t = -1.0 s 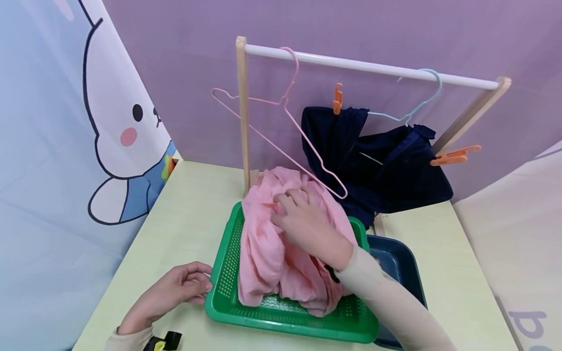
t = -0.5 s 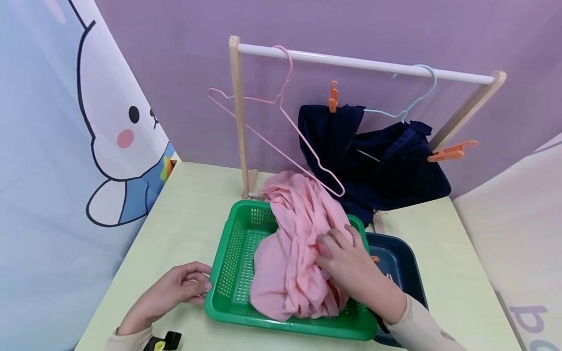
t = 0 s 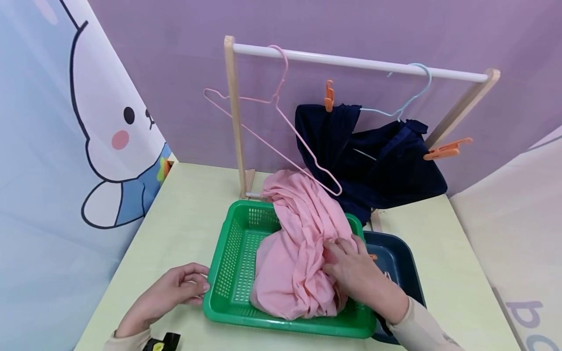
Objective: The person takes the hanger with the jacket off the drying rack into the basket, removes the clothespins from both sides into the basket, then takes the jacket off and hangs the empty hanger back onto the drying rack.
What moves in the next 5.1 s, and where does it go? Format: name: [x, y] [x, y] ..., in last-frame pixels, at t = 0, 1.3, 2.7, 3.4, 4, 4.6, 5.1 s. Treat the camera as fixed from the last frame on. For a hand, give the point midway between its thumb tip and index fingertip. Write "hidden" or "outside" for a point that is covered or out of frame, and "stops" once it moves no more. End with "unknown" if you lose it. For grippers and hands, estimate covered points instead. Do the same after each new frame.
pink garment: [300, 253] [304, 251] [280, 244] [280, 247] [288, 254] stops
right hand: [328, 272] [323, 207] [299, 277] [291, 297] [317, 214] [316, 211] [323, 244]

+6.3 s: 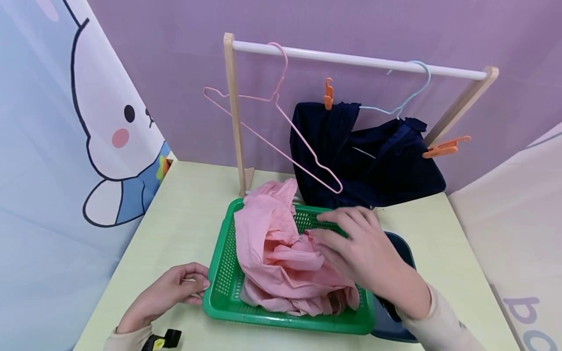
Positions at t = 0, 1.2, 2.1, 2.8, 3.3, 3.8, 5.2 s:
pink garment: [284, 257] [286, 260] [285, 267] [272, 266] [261, 270] [261, 272] [290, 272]
left hand: [208, 281] [207, 282] [207, 282] [208, 281] [207, 281] [207, 281] [215, 265]
right hand: [310, 242] [285, 199] [300, 257] [267, 261] [252, 271] [253, 271] [315, 249]

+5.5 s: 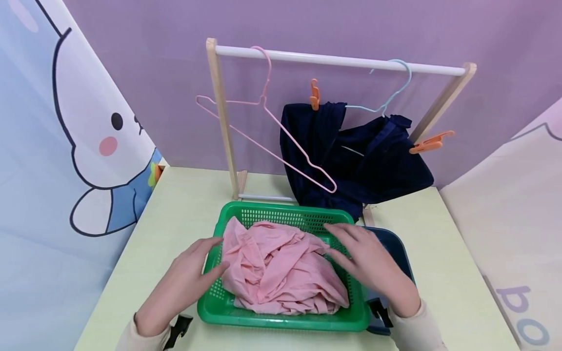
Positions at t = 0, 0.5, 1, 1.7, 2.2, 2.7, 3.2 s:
navy jacket: [357, 160] [357, 160] [357, 160] [361, 157] [371, 155] [390, 174] [401, 187]
light blue hanger: [383, 108] [383, 108] [383, 108] [386, 104] [411, 96] [440, 126] [459, 153]
orange clothespin: [431, 143] [431, 143] [431, 143] [431, 143] [468, 132] [500, 158] [518, 177]
orange clothespin: [314, 95] [314, 95] [314, 95] [314, 95] [329, 87] [349, 116] [364, 147]
left hand: [223, 250] [264, 212] [295, 193] [294, 189] [298, 170] [305, 141] [331, 154]
right hand: [325, 239] [397, 190] [421, 159] [433, 153] [458, 150] [487, 172] [503, 190]

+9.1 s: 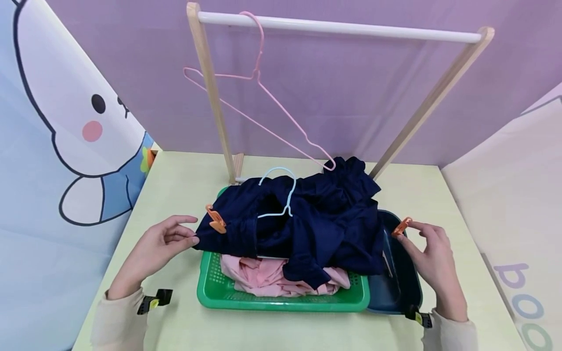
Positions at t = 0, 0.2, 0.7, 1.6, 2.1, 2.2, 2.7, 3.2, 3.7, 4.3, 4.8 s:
navy jacket: [299, 219] [298, 220] [308, 215] [326, 207] [311, 212] [311, 212] [310, 213] [310, 214] [327, 206] [296, 223] [296, 222]
light blue hanger: [288, 209] [287, 208] [287, 196] [285, 173] [289, 207] [289, 207] [289, 207] [288, 207] [279, 213] [288, 209] [288, 209]
orange clothespin: [401, 227] [378, 230] stops
orange clothespin: [216, 220] [216, 220] [216, 220] [216, 220] [214, 215] [214, 215] [214, 214] [216, 212] [252, 211] [347, 206] [400, 225]
right hand: [403, 231] [405, 229] [383, 226] [236, 205] [208, 218] [209, 220] [208, 222] [211, 219] [246, 218] [346, 212] [398, 228]

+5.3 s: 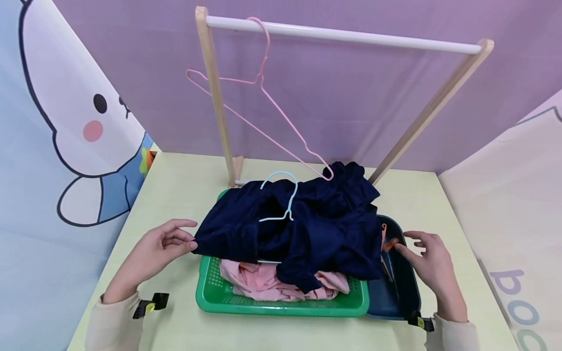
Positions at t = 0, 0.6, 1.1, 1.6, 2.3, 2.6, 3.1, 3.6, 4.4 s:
navy jacket: [297, 226] [297, 226] [296, 226] [298, 225] [299, 219] [299, 218] [299, 218] [297, 219] [295, 215]
light blue hanger: [289, 213] [288, 212] [289, 213] [292, 210] [296, 202] [293, 204] [290, 208] [283, 212] [278, 214]
left hand: [194, 235] [194, 243] [194, 244] [198, 242] [218, 230] [228, 224] [247, 218] [238, 220] [229, 216]
right hand: [400, 240] [371, 245] [346, 251] [346, 250] [348, 239] [346, 237] [343, 237] [344, 227] [301, 227]

